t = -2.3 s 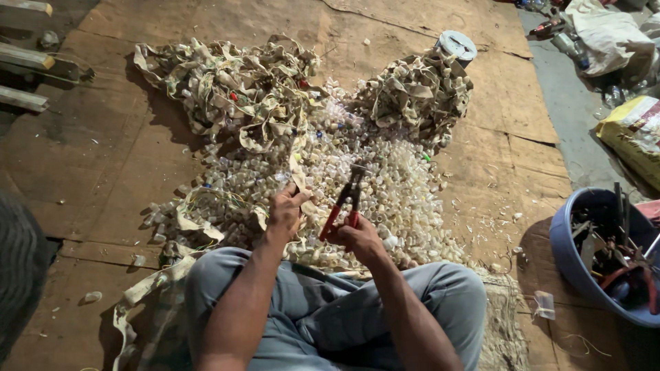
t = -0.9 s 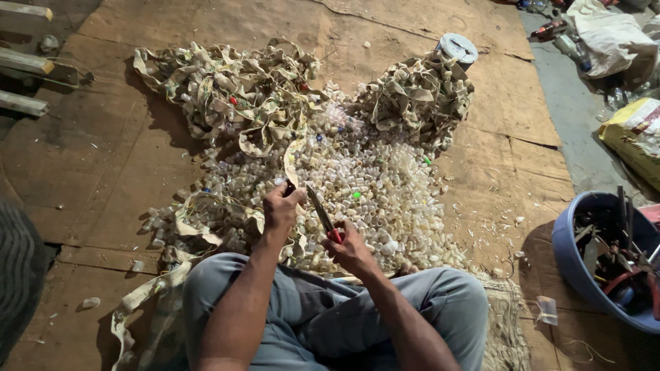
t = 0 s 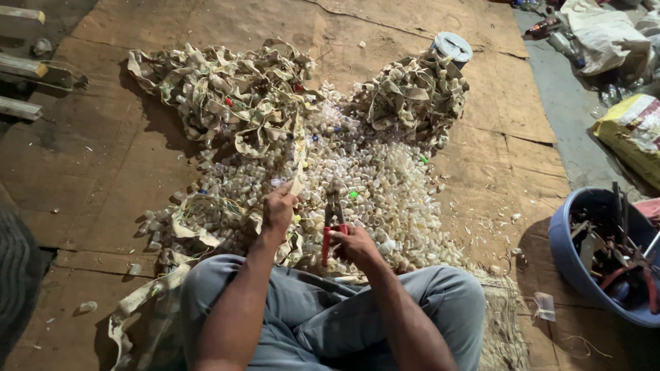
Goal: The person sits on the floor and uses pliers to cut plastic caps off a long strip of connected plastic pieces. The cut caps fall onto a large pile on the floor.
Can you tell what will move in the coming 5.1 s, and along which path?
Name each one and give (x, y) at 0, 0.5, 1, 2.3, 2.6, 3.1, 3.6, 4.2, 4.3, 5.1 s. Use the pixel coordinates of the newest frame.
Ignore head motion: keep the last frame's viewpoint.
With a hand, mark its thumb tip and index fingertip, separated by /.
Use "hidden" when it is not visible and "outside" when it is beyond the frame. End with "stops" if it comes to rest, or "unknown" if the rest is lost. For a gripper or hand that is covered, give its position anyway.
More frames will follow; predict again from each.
red-handled pliers: (333, 218) (337, 239) (337, 239) (344, 211) (332, 214) (327, 219) (324, 220) (319, 225) (319, 225) (336, 228)
long beige strip with plastic caps: (297, 179) (321, 199) (312, 195) (294, 189) (272, 178) (285, 176) (291, 184) (276, 178) (258, 174) (299, 188)
left hand: (293, 197)/(299, 181) (319, 215)/(323, 202) (320, 209)/(318, 207) (299, 197)/(298, 201) (273, 189)/(275, 191) (287, 188)/(288, 194) (298, 193)/(297, 200) (266, 184)/(269, 188) (254, 181)/(258, 182) (290, 196)/(300, 195)
right hand: (332, 233)/(330, 236) (338, 203)/(333, 200) (330, 211)/(326, 213) (326, 220)/(331, 225) (314, 235)/(317, 243) (331, 239)/(330, 240) (330, 242)/(330, 239) (315, 238)/(325, 250) (316, 241)/(326, 255) (335, 235)/(340, 243)

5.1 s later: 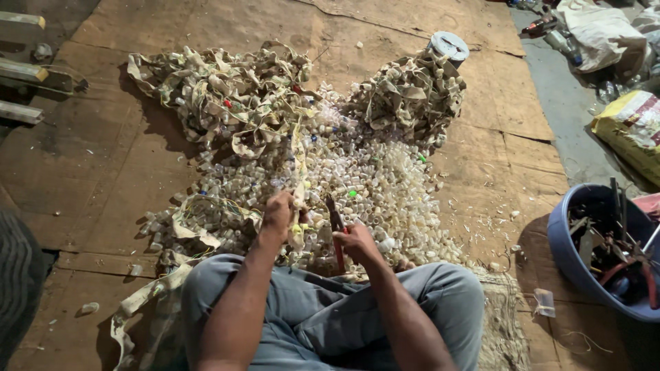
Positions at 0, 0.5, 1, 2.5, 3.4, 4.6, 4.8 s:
red-handled pliers: (336, 227) (339, 244) (339, 244) (339, 217) (317, 220) stops
long beige strip with plastic caps: (299, 188) (311, 198) (301, 187) (271, 186) (288, 183) stops
left hand: (290, 196)/(300, 195) (311, 205)/(311, 203) (309, 203)/(305, 203) (269, 191)/(268, 195) (285, 190)/(283, 191) (284, 190)/(279, 191) (283, 189)/(285, 187)
right hand: (335, 235)/(340, 243) (323, 212)/(322, 208) (336, 214)/(343, 198) (312, 246)/(315, 240) (330, 240)/(324, 232) (313, 236)/(320, 239) (317, 231)/(321, 242)

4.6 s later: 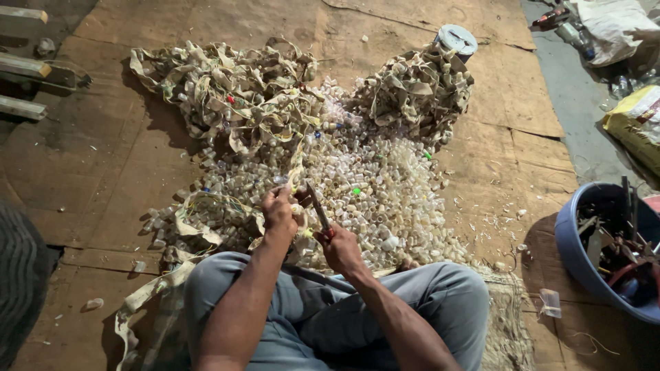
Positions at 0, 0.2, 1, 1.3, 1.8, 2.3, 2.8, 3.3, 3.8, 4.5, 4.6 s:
red-handled pliers: (322, 215) (326, 217) (344, 237) (344, 237) (344, 237) (344, 237) (344, 237) (344, 237) (344, 237) (351, 220) (359, 205)
long beige strip with plastic caps: (293, 180) (292, 180) (309, 188) (315, 191) (341, 195) (409, 168) (382, 174) (334, 191) (319, 198) (235, 169) (275, 188)
tangled bundle of beige strips: (231, 91) (231, 91) (231, 91) (231, 91) (231, 91) (213, 56) (228, 80) stops
left hand: (288, 187)/(283, 188) (287, 185)/(289, 184) (307, 199)/(307, 196) (309, 200)/(311, 201) (298, 166)/(291, 145) (236, 64)/(230, 64) (276, 99)/(269, 107) (338, 206)/(337, 208) (319, 210)/(320, 208) (232, 156)/(235, 153) (277, 175)/(280, 174)
right hand: (317, 233)/(324, 236) (321, 228)/(325, 240) (341, 200)/(343, 196) (326, 194)/(322, 194) (360, 200)/(355, 200) (430, 171)/(426, 168) (391, 186)/(383, 185) (343, 210)/(343, 212) (354, 209)/(352, 199) (352, 222)/(350, 225) (359, 218)/(357, 216)

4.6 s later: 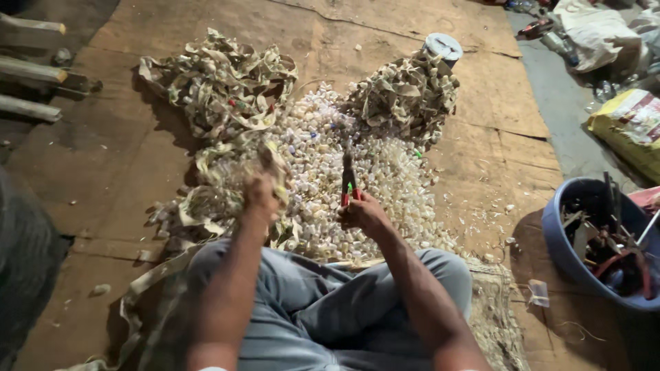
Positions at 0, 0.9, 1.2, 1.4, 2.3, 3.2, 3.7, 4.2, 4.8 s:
red-handled pliers: (349, 188) (336, 183) (327, 193) (328, 192) (327, 188) (340, 204) (345, 222) (345, 222) (340, 220)
long beige strip with plastic caps: (270, 170) (291, 160) (293, 160) (295, 160) (301, 166) (296, 171) (324, 188) (316, 184) (303, 180)
left hand: (272, 158)/(275, 158) (297, 166)/(303, 165) (302, 166)/(305, 166) (303, 168)/(306, 167) (307, 171)/(309, 169) (299, 174)/(304, 179) (333, 199)/(330, 199) (328, 192)/(318, 200) (317, 185)/(311, 195)
right hand: (350, 201)/(347, 200) (335, 202)/(336, 212) (328, 213)/(329, 221) (327, 211)/(328, 217) (322, 207)/(329, 220) (339, 219)/(341, 223) (344, 186)/(339, 187) (342, 186)/(337, 187) (343, 223)/(347, 229)

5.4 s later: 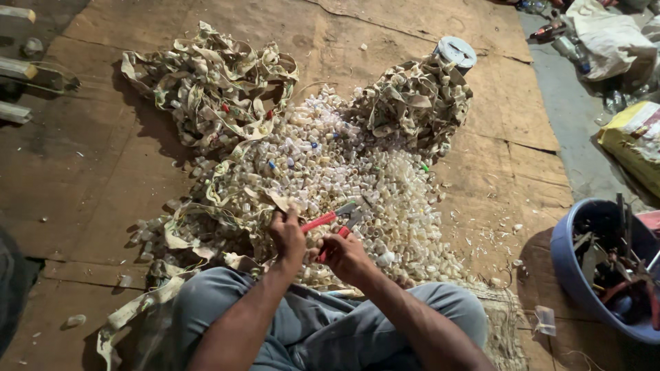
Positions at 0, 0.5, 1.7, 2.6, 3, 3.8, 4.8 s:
red-handled pliers: (337, 221) (341, 222) (322, 229) (340, 240) (345, 258) (340, 249) (337, 215)
long beige strip with plastic caps: (282, 203) (274, 192) (290, 196) (294, 202) (320, 218) (295, 208) (282, 200)
left hand: (288, 202)/(292, 207) (286, 194)/(288, 198) (300, 202)/(295, 214) (301, 211)/(305, 215) (322, 235)/(321, 239) (308, 216)/(304, 223) (291, 209)/(296, 207)
right hand: (327, 233)/(322, 237) (341, 253)/(338, 241) (316, 252)/(323, 257) (336, 249)/(342, 258) (338, 217)/(334, 211) (338, 236)/(351, 234) (330, 231)/(330, 228)

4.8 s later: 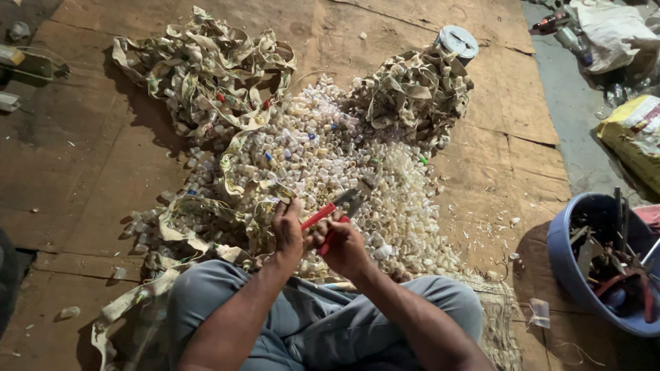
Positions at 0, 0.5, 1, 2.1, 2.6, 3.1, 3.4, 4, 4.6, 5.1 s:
red-handled pliers: (339, 210) (344, 211) (324, 227) (323, 224) (316, 228) (311, 250) (326, 234) (341, 232) (338, 251) (338, 251)
long beige strip with plastic caps: (283, 195) (270, 187) (271, 185) (281, 189) (275, 181) (232, 163) (262, 186) (282, 193) (321, 205) (319, 206)
left hand: (292, 203)/(297, 202) (278, 191)/(283, 193) (283, 188)/(287, 191) (296, 194)/(293, 208) (287, 188)/(287, 197) (235, 176)/(243, 181) (274, 186)/(275, 197) (294, 197)/(300, 208) (322, 220)/(327, 219) (316, 217)/(315, 207)
right hand: (332, 227)/(332, 223) (334, 239)/(334, 230) (329, 258)/(327, 253) (325, 254)/(332, 238) (322, 254)/(320, 251) (316, 272)/(321, 276) (322, 240)/(326, 253) (336, 238)/(340, 246) (337, 222)/(331, 214) (341, 216)/(334, 218)

